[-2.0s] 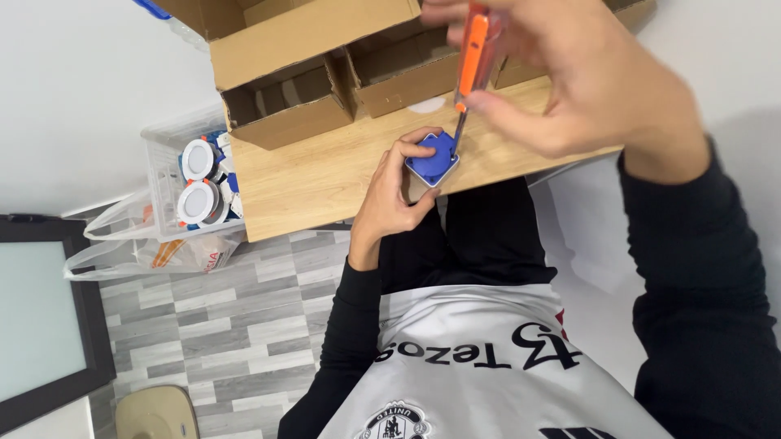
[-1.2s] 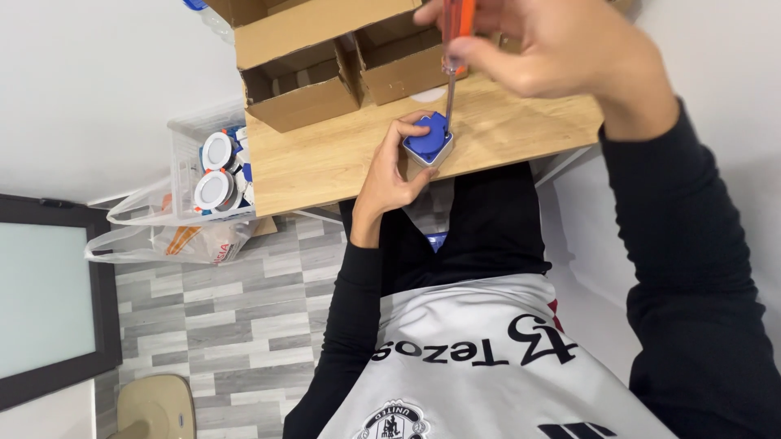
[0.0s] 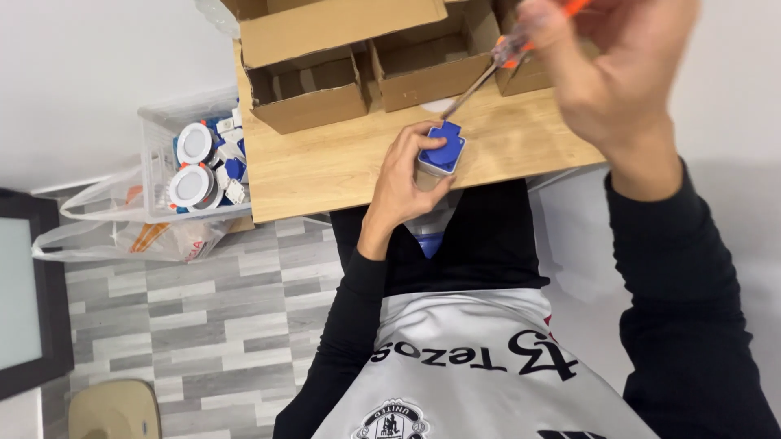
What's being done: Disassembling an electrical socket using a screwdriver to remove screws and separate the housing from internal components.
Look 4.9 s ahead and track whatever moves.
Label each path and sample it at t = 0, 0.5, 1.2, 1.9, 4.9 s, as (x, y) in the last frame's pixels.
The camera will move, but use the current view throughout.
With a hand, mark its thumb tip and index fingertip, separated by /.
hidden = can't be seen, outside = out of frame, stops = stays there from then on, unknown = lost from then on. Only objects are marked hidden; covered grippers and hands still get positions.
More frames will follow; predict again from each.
orange-handled screwdriver: (515, 45) outside (364, 33) outside hidden
blue and white electrical socket: (442, 149) (441, 145) (439, 140) (432, 119) (432, 119)
small silver screw: hidden hidden hidden (319, 25) outside
left hand: (453, 179)/(441, 146) (449, 179)/(440, 146) (447, 168)/(441, 140) (348, 90)/(316, 64) outside
right hand: outside/(545, 3) outside (362, 48)/(352, 9) outside unknown

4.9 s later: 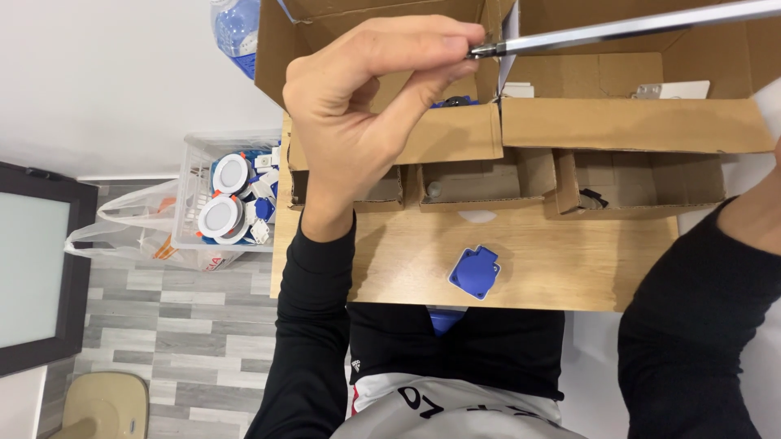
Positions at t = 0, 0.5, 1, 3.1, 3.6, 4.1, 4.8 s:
orange-handled screwdriver: hidden hidden hidden hidden hidden (571, 191) (570, 209)
blue and white electrical socket: (475, 272) (475, 272) (470, 279) (483, 258) (481, 258) stops
small silver screw: (470, 55) (463, 71) hidden hidden hidden (514, 230) (510, 229)
left hand: (467, 58)/(461, 50) (460, 76)/(459, 80) (451, 291)/(503, 265) (491, 288)/(503, 250) stops

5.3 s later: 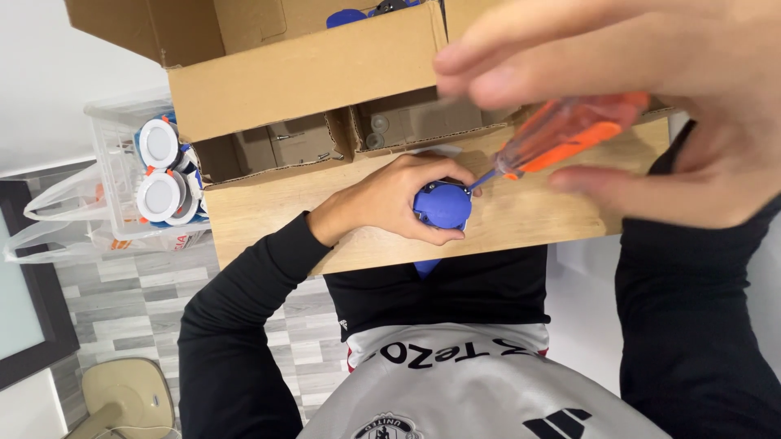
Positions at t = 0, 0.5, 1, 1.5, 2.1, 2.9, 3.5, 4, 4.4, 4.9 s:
orange-handled screwdriver: (541, 145) (549, 158) (548, 143) (541, 162) (552, 159) (548, 170) (559, 185) (541, 174) (552, 180) (545, 178)
right hand: (483, 281)/(485, 161) (507, 257)/(505, 132) (561, 188)/(512, 108) (526, 203)/(501, 123) (600, 147)/(510, 92) (511, 243)/(514, 127) (566, 162)/(505, 131) (497, 244)/(503, 130) (516, 260)/(499, 144) (501, 260)/(507, 145)

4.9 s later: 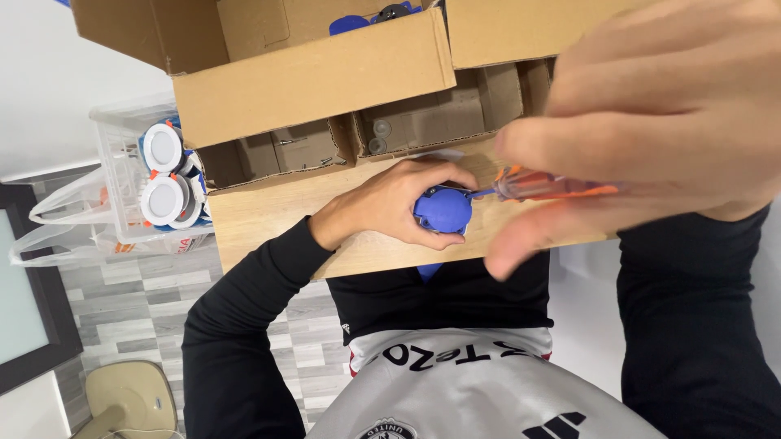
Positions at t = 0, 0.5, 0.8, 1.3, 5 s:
orange-handled screwdriver: (539, 184) (548, 180) (538, 182) (579, 122) hidden
blue and white electrical socket: (443, 210) (442, 211) (442, 211) (452, 214) (439, 241)
small silver screw: (470, 195) (475, 196) (477, 194) hidden (422, 223)
left hand: (460, 244)/(472, 188) (460, 245)/(464, 193) (458, 244)/(464, 192) (462, 238)/(476, 195) (290, 24)/(299, 50)
right hand: (497, 265)/(502, 152) (504, 229)/(484, 144) (512, 208)/(487, 130) (692, 107)/(633, 54) unknown

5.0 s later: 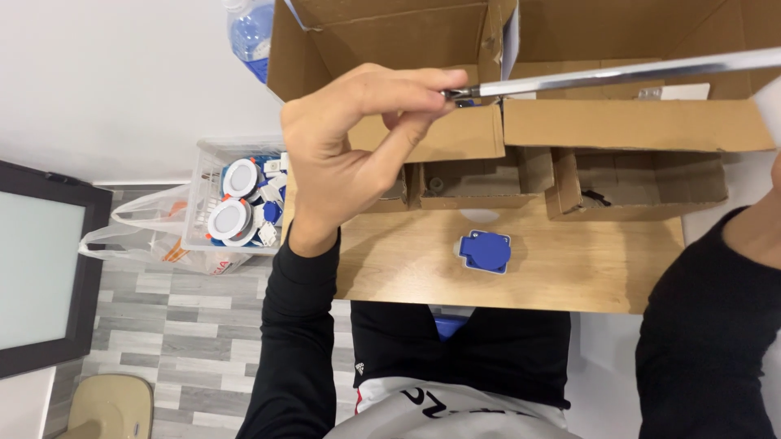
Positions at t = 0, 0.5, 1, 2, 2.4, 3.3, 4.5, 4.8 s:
orange-handled screwdriver: hidden hidden (691, 217) (586, 166) (579, 160) (573, 152) (577, 151) (587, 159)
small silver screw: (447, 94) (449, 125) (548, 275) (505, 221) (504, 214) (511, 212) (517, 205) (518, 205)
left hand: (435, 95)/(442, 106) (447, 118)/(453, 133) (449, 257)/(501, 257) (457, 264)/(474, 235) (466, 269)/(471, 233) (474, 269)/(471, 231) stops

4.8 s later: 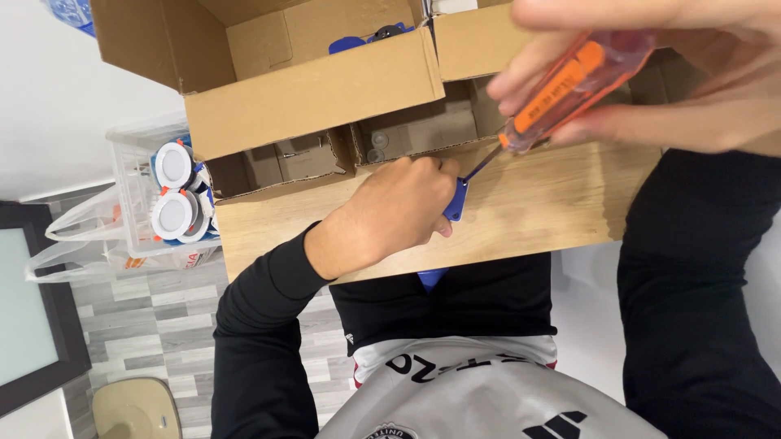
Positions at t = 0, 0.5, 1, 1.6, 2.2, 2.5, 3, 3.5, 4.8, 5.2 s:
orange-handled screwdriver: (545, 106) (532, 122) (555, 127) (520, 121) (521, 133) (524, 124) (546, 141) (520, 128) (537, 134) (513, 103)
right hand: (558, 141)/(513, 8) (480, 200)/(501, 75) (569, 153)/(502, 46) (471, 191)/(498, 91) (524, 165)/(488, 95) (487, 189)/(468, 95) (574, 139)/(484, 86) (479, 195)/(486, 124) (558, 132)/(484, 88) (492, 140)/(463, 52)

